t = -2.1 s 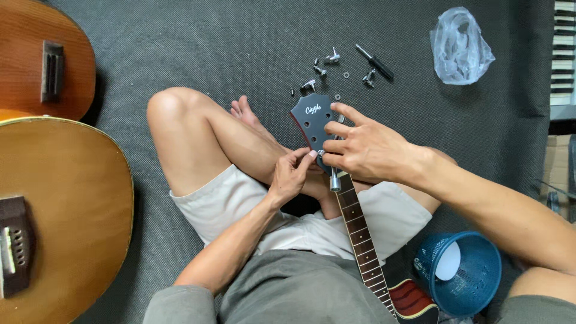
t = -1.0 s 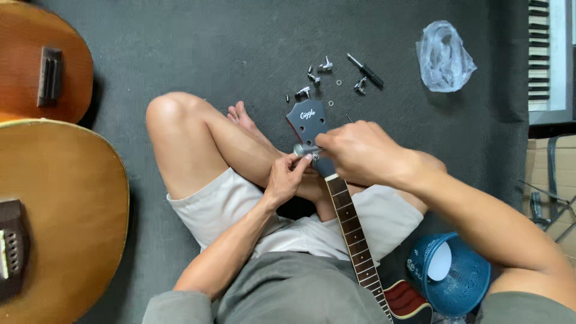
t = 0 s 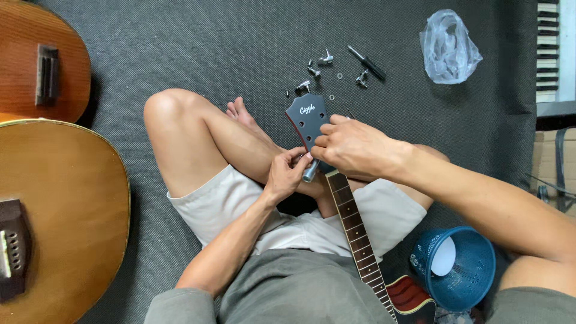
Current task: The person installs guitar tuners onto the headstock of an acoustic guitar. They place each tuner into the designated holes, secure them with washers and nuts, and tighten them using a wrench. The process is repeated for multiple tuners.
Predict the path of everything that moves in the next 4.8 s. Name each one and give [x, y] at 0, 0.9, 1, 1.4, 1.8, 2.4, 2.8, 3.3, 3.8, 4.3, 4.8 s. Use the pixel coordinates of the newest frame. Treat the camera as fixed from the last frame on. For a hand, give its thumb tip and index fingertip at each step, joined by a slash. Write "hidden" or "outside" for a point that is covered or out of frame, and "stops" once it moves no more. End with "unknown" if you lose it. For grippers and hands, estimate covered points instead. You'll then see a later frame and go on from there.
Y-shaped metal socket wrench: [314, 165] [305, 141] [305, 141] [324, 162] [319, 169] [303, 144] [321, 155] [321, 165] [303, 156] [305, 137] [327, 166]
right hand: [327, 151]/[326, 156] [330, 153]/[325, 146] [330, 151]/[325, 144] [336, 145]/[330, 148] [324, 155]/[326, 156] [328, 155]/[324, 151] [341, 138]/[331, 144] [328, 147]/[325, 151] [332, 154]/[324, 151] [336, 135]/[331, 138] [328, 148]/[327, 149]

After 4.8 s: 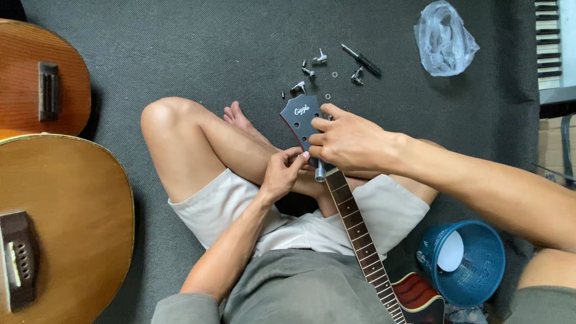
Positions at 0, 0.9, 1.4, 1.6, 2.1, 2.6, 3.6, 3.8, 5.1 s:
Y-shaped metal socket wrench: [320, 166] [300, 138] [313, 150] [310, 156] [313, 164] [306, 136] [392, 105] [393, 113] [393, 113]
chrome guitar tuner: [309, 73] [309, 73] [309, 73] [309, 73] [309, 73] [309, 73] [309, 73] [309, 73] [321, 142]
acoustic guitar with black headstock: [353, 221] [352, 218] [353, 219] [353, 219] [353, 220] [356, 221] [363, 209] [363, 209] [395, 219]
left hand: [310, 155]/[315, 154] [309, 155]/[315, 154] [309, 158]/[310, 155] [311, 155]/[316, 152] [311, 155]/[316, 154] [314, 153]/[320, 154] [313, 147]/[314, 150] [316, 145]/[304, 141] [329, 148]/[330, 126]
right hand: [322, 147]/[321, 148] [316, 146]/[312, 139] [332, 142]/[330, 146] [321, 149]/[328, 149] [318, 148]/[322, 152] [312, 147]/[322, 149] [378, 109]/[385, 102] [327, 76]/[329, 70] [345, 155]/[346, 134]

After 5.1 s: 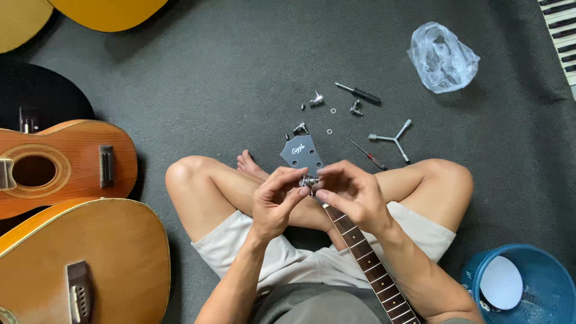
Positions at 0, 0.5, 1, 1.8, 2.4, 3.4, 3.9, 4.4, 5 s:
chrome guitar tuner: [308, 182] [307, 190] [317, 211] [320, 211] [321, 212] [320, 214] [320, 212] [290, 187] [299, 179]
small threaded tuner nut: [318, 181] [316, 188] [320, 196] [325, 209] [325, 211] [321, 212] [326, 213] [371, 193] [367, 174]
left hand: [306, 189]/[302, 169] [310, 196]/[307, 179] [315, 217]/[315, 198] [317, 216]/[317, 198] [318, 214]/[319, 197] [316, 215]/[319, 200] [315, 214]/[319, 199] [287, 186]/[289, 177] [297, 180]/[296, 172]
right hand: [319, 195]/[319, 175] [319, 187]/[315, 186] [325, 207]/[326, 217] [328, 209]/[328, 198] [328, 216]/[320, 208] [326, 213]/[319, 217] [329, 215]/[329, 212] [359, 182]/[358, 174] [367, 175]/[365, 169]

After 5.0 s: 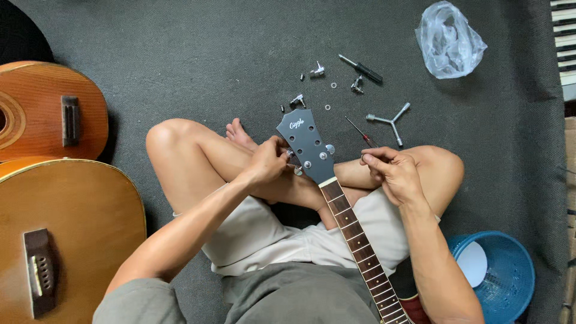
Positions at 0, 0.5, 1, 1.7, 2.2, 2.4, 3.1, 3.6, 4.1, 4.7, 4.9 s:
acoustic guitar with black headstock: [352, 230] [341, 233] [328, 237] stops
small threaded tuner nut: [364, 155] hidden hidden hidden [305, 143] [305, 145] [298, 152] stops
small metal washer: [363, 157] [342, 148] [297, 151] stops
left hand: [289, 156]/[287, 148] [294, 156]/[288, 142] [294, 157]/[287, 136] stops
right hand: [365, 156]/[363, 149] [343, 149]/[345, 142] [300, 150]/[298, 147] [335, 125]/[320, 123] [309, 144]/[300, 136] [304, 149]/[301, 143] [303, 153]/[301, 151] [306, 157]/[306, 152] [300, 151]/[299, 149] [297, 151]/[300, 151] [301, 153]/[304, 153]

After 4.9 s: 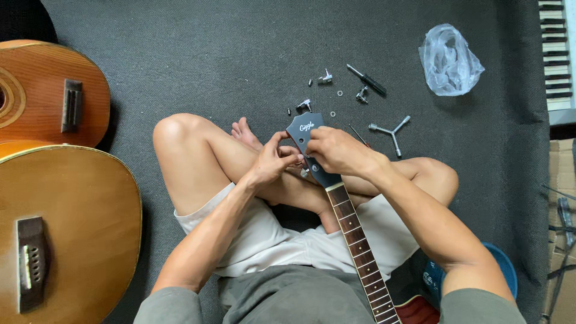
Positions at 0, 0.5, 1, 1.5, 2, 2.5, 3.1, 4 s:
Y-shaped metal socket wrench: [393, 132] [393, 132] [396, 132] [388, 131] [381, 113] [309, 149] [312, 151] [310, 145]
right hand: [311, 155]/[314, 155] [332, 129]/[339, 133] [389, 140]/[395, 138] [385, 136]/[391, 126] [375, 120]/[374, 120] [306, 145]/[317, 146] [312, 143]/[308, 146] [307, 144]/[300, 145]

